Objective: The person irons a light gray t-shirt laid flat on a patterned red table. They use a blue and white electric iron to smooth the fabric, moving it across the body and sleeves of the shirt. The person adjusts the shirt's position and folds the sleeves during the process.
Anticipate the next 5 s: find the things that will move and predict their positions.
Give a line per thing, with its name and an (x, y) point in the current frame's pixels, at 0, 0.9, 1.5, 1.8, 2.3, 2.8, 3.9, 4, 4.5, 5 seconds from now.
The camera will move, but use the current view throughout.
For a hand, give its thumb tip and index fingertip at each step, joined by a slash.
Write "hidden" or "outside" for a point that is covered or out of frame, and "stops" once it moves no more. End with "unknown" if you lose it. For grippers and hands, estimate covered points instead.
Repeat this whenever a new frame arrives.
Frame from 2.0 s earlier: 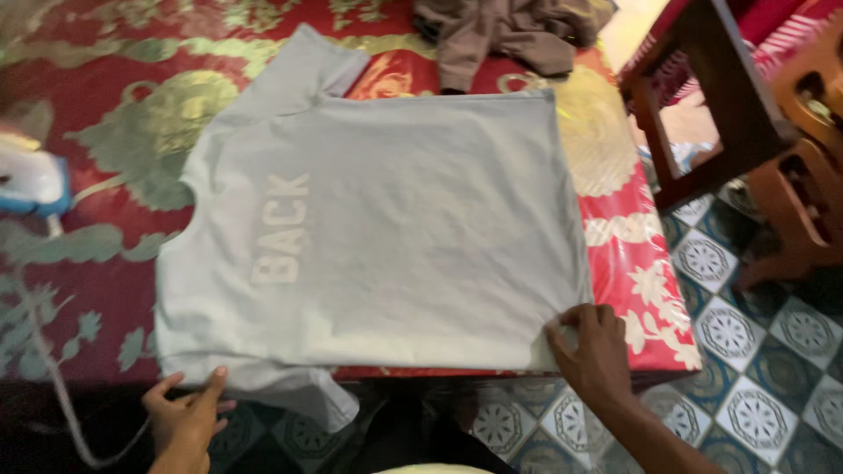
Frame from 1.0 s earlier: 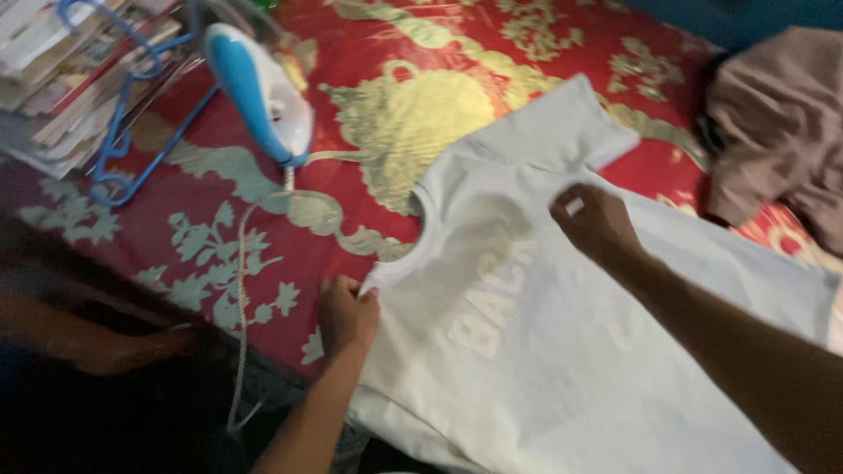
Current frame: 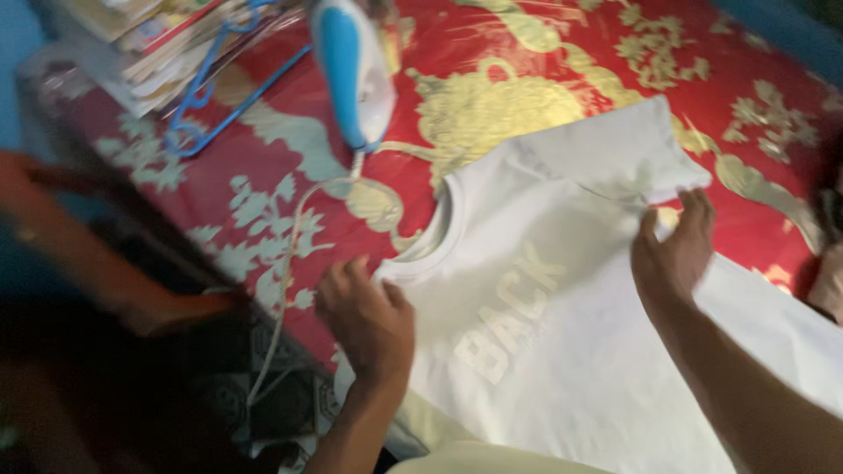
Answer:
light gray t-shirt: (599, 349) (593, 393) stops
blue and white electric iron: (353, 72) (353, 72) (353, 72) (353, 72) (353, 72) (353, 72) (335, 38) (325, 35) (431, 456) outside
left hand: (389, 277)/(373, 257) (509, 238)/(506, 191) (508, 306)/(505, 256) (500, 343)/(498, 291) (464, 390)/(466, 412) (343, 376)/(351, 387) (198, 395)/(212, 404) (196, 393)/(209, 403) (200, 376)/(217, 405) (341, 308)/(342, 288)
right hand: (649, 212)/(681, 190) (819, 427)/outside outside outside outside outside (256, 110)/(306, 108) (232, 98)/(280, 108) outside outside

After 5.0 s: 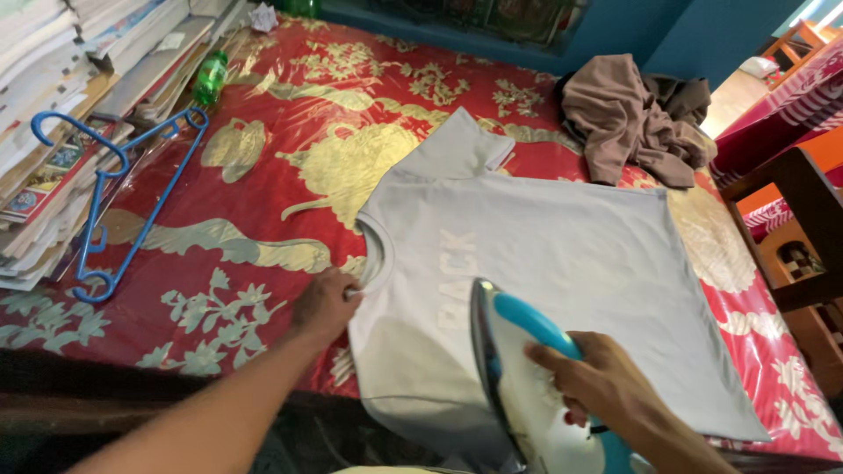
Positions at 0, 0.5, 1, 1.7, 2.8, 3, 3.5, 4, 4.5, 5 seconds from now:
blue and white electric iron: (543, 382) (521, 358) (466, 308) (451, 309) (455, 315) (461, 318) (446, 339) (427, 329) (409, 348) (434, 325)
left hand: (362, 297)/(355, 285) (399, 263)/(402, 257) (403, 263)/(396, 256) (410, 231)/(400, 255) (408, 287)/(415, 263) (392, 301)/(412, 274) (378, 299)/(413, 274) (398, 285)/(405, 276) (396, 289)/(395, 272) (410, 284)/(404, 276)
right hand: (528, 343)/(559, 380) (504, 320)/(526, 354) (460, 276)/(482, 312) (444, 284)/(467, 320) (448, 294)/(472, 330) (453, 297)/(477, 333) (439, 329)/(467, 360) (414, 327)/(447, 353) (394, 369)/(432, 374) (422, 325)/(458, 346)

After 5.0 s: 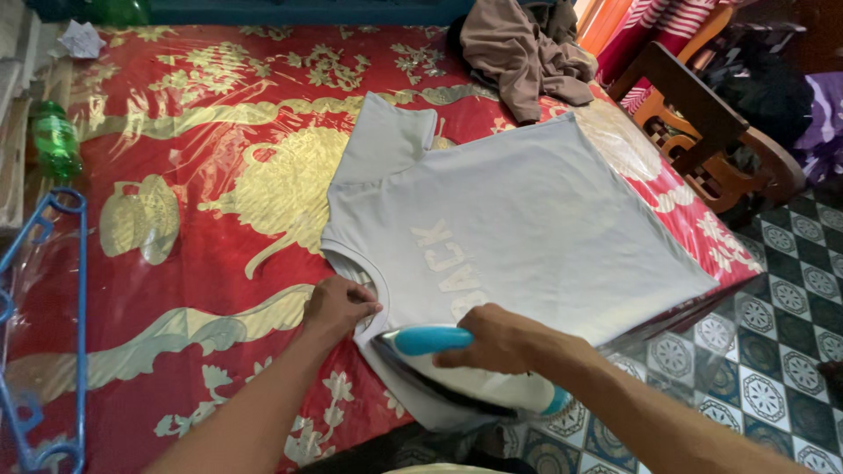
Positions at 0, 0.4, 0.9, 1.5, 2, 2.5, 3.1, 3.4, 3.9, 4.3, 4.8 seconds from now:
blue and white electric iron: (464, 369) (453, 375) (449, 400) (418, 347) (430, 366) (436, 373) (494, 410) (503, 363) (525, 338) (549, 337) (536, 328)
left hand: (379, 309)/(369, 302) (374, 309)/(363, 305) (374, 309)/(364, 307) (374, 315)/(365, 310) (373, 317)/(364, 312) (373, 316)/(365, 310) (373, 304)/(365, 299) (393, 314)/(380, 302) (410, 347)/(387, 306) (395, 340)/(382, 302) (431, 369)/(385, 301)
right hand: (436, 363)/(472, 363) (425, 376)/(466, 377) (438, 428)/(469, 407) (413, 376)/(440, 343) (415, 404)/(451, 369) (427, 410)/(460, 376) (488, 436)/(518, 415) (477, 347)/(514, 366) (504, 311)/(535, 332) (523, 304)/(541, 327) (512, 295)/(523, 323)

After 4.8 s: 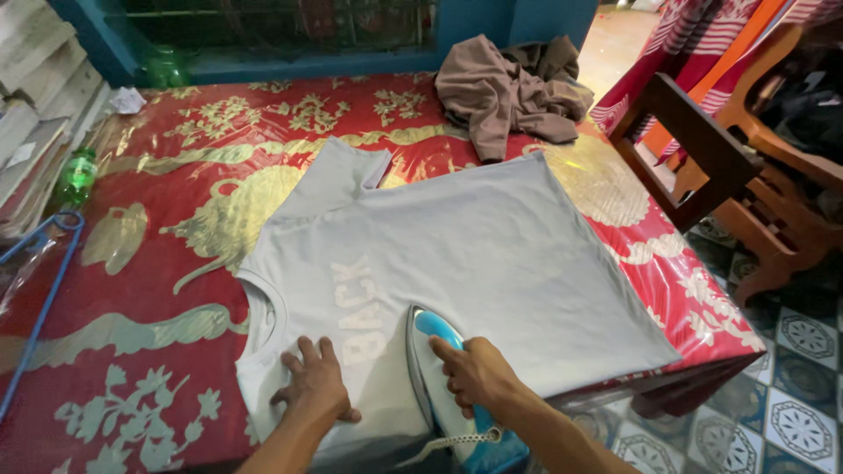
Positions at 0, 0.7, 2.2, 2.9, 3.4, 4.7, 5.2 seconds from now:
blue and white electric iron: (458, 384) (490, 369) (575, 320) (605, 281) (602, 261) (537, 230) (534, 221)
left hand: (357, 420)/(322, 340) (349, 425)/(314, 342) (370, 424)/(330, 341) (355, 426)/(325, 344) (328, 408)/(318, 336) (355, 434)/(331, 351) (366, 443)/(330, 352)
right hand: (433, 343)/(446, 376) (474, 333)/(498, 365) (556, 284)/(590, 309) (582, 241)/(606, 264) (582, 219)/(604, 241) (505, 201)/(540, 209) (502, 188)/(531, 198)

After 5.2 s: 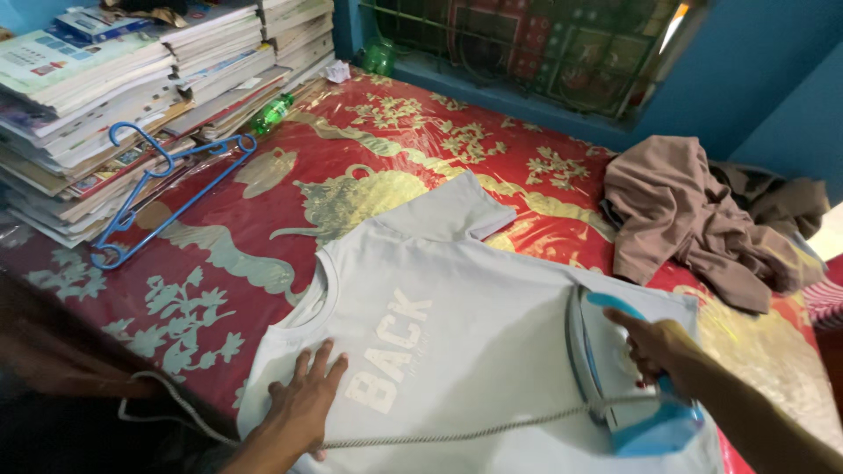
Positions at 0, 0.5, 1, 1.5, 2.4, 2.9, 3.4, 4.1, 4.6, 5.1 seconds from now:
blue and white electric iron: (626, 369) (645, 362) (636, 358) (636, 386) (643, 400) (668, 365) (667, 356) (655, 360) (677, 352) (681, 349)
left hand: (317, 460)/(344, 357) (315, 461)/(344, 356) (336, 395)/(342, 345) (362, 360)/(354, 317) (361, 372)/(349, 326) (355, 364)/(346, 330) (357, 369)/(345, 329) (357, 364)/(342, 331) (359, 367)/(349, 323) (359, 363)/(347, 324)
right hand: (609, 310)/(637, 342) (640, 304)/(653, 332) (639, 304)/(645, 336) (647, 332)/(653, 368) (655, 345)/(663, 383) (676, 309)/(685, 343) (680, 304)/(684, 334) (664, 310)/(671, 339) (680, 303)/(688, 329) (682, 300)/(690, 330)

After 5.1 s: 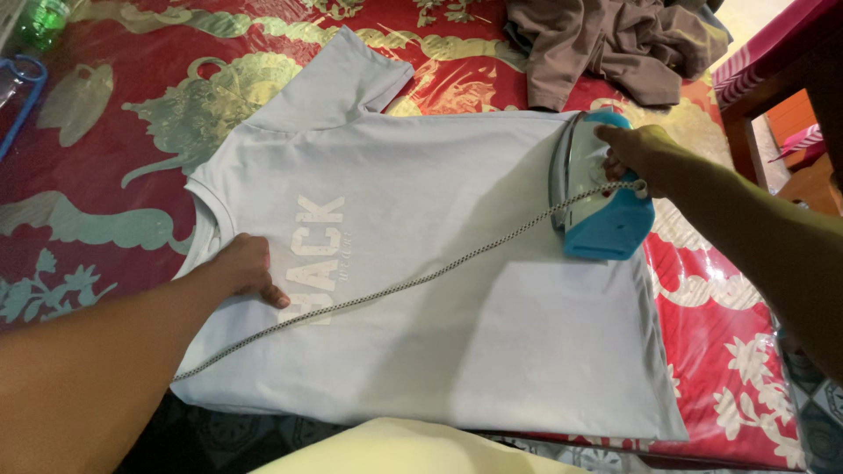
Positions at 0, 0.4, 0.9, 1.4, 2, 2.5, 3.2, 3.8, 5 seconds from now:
blue and white electric iron: (601, 184) (602, 221) (617, 268) (626, 320) (639, 372) (651, 299) (623, 201) (627, 239) (663, 349)
right hand: (599, 132)/(607, 162) (600, 167)/(613, 193) (612, 214)/(628, 252) (620, 268)/(638, 315) (643, 322)/(663, 376) (652, 246)/(669, 287) (623, 144)/(636, 170) (625, 184)/(640, 218) (651, 305)/(684, 349)

